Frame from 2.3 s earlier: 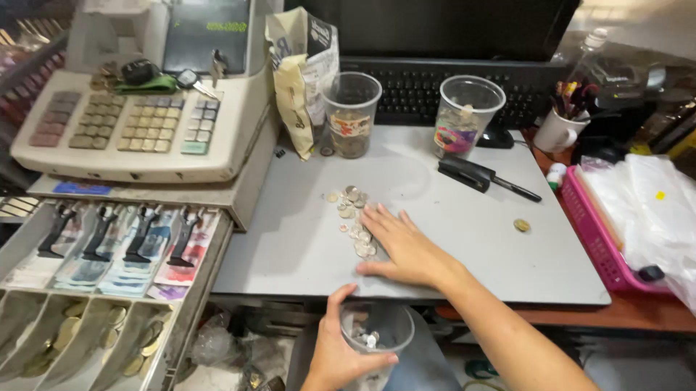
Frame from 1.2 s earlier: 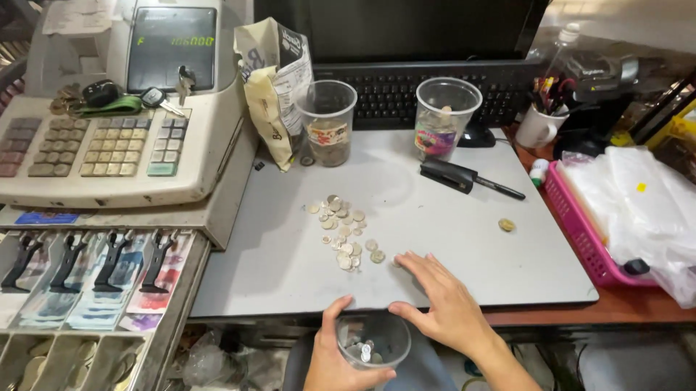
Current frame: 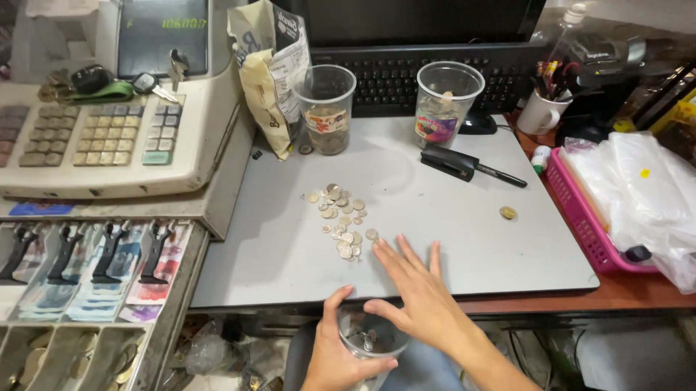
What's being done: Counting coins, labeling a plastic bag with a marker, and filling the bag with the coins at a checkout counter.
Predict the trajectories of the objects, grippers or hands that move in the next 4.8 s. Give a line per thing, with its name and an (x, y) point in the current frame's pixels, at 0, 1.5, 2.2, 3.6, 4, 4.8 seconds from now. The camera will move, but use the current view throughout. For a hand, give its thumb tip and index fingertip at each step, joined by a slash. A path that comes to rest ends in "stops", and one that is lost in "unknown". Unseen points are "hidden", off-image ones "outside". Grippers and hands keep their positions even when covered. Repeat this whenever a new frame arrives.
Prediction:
clear plastic cup with purple label: (372, 341) (355, 339) (358, 342) (361, 344) (356, 339) (352, 334)
left hand: (396, 362)/(352, 289) (383, 359)/(341, 292) (383, 354)/(339, 291) (384, 360)/(337, 291) stops
right hand: (365, 307)/(375, 245) (360, 351)/(357, 288) (349, 345)/(347, 278) (353, 318)/(353, 257) (354, 340)/(347, 291) (353, 344)/(354, 290)

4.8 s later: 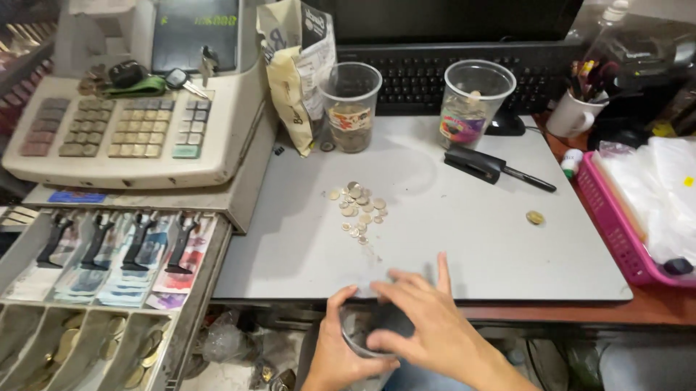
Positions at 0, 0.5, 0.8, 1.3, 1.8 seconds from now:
clear plastic cup with purple label: (368, 333) (373, 330) (381, 339) stops
right hand: (369, 344)/(372, 290) (377, 345)/(376, 286) (364, 271)/(379, 219) (360, 259)/(375, 205) (355, 257)/(371, 197)

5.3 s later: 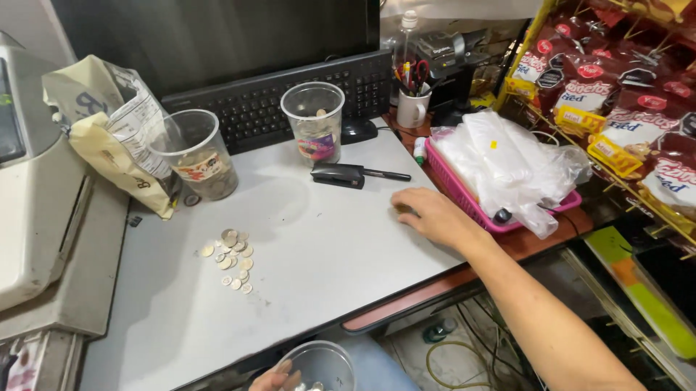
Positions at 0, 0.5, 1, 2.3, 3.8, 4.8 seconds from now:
right hand: (400, 216)/(397, 208) (406, 210)/(400, 194) (408, 215)/(397, 199) (314, 359)/(298, 286) (295, 339)/(283, 279) (264, 328)/(240, 316)

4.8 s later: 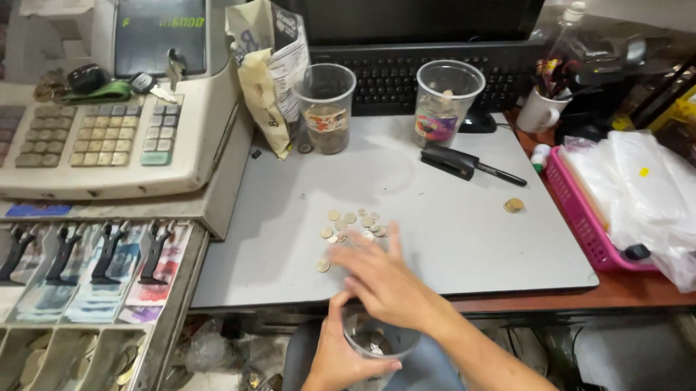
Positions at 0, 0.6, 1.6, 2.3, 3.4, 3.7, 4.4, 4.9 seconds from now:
right hand: (354, 278)/(334, 260) (368, 282)/(368, 238) (378, 293)/(381, 239) (385, 358)/(377, 311) (378, 322)/(370, 274) (362, 299)/(365, 263) (366, 309)/(363, 251) (367, 326)/(365, 266)

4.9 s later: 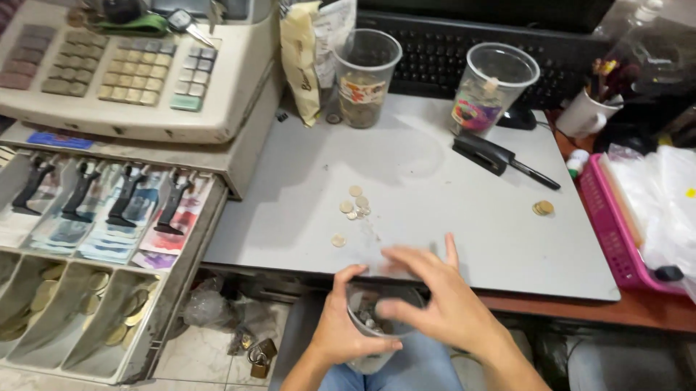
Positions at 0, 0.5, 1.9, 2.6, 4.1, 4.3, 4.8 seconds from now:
clear plastic cup with purple label: (381, 320) (383, 319) (381, 320) (380, 318) (365, 322) (359, 321) (321, 331)
pile of silver coins: (356, 205) (356, 205) (367, 322) (366, 320) hidden hidden (303, 353)
left hand: (399, 345)/(364, 269) (398, 344)/(364, 268) (399, 346)/(365, 271) (399, 349)/(366, 271) (395, 348)/(359, 268) (395, 358)/(353, 275) (335, 390)/(279, 311)
right hand: (377, 305)/(381, 246) (378, 304)/(384, 245) (342, 272)/(354, 211) (379, 314)/(387, 247) (392, 362)/(386, 291) (390, 326)/(382, 283) (358, 239)/(347, 229)

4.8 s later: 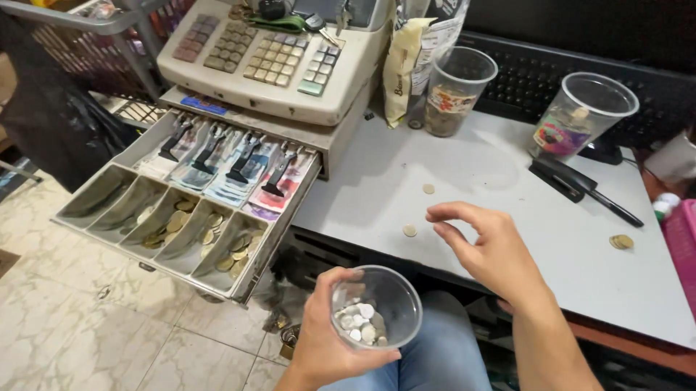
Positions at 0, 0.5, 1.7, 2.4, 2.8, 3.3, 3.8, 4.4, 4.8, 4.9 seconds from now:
clear plastic cup with purple label: (373, 312) (382, 204) (382, 193) (410, 195) (380, 195) (456, 153) (469, 158) stops
pile of silver coins: (360, 324) (385, 215) (390, 202) (411, 202) hidden hidden hidden hidden hidden hidden
pale round coin: (409, 230) hidden (644, 248) (627, 237) (627, 237) (627, 237) (627, 237) hidden hidden hidden
pale gold coin: (428, 188) (428, 188) (428, 188) (428, 188) (428, 188) (428, 188) (424, 324) (296, 260) (200, 211) hidden
left hand: (398, 353)/(356, 274) (442, 226)/(387, 166) (604, 220)/(620, 202) (445, 225)/(441, 213) (415, 191)/(417, 193) (475, 163)/(476, 163) (436, 277)/(467, 292) (428, 307)/(426, 311) (182, 224)/(199, 211) (174, 225)/(192, 208)
right hand: (434, 228)/(424, 217) (441, 272)/(438, 269) (643, 248)/(642, 244) (458, 211)/(446, 191) (428, 240)/(415, 213) (511, 255)/(503, 219) (489, 274)/(484, 235) (497, 278)/(490, 243) (461, 283)/(451, 271) (455, 283)/(442, 269)

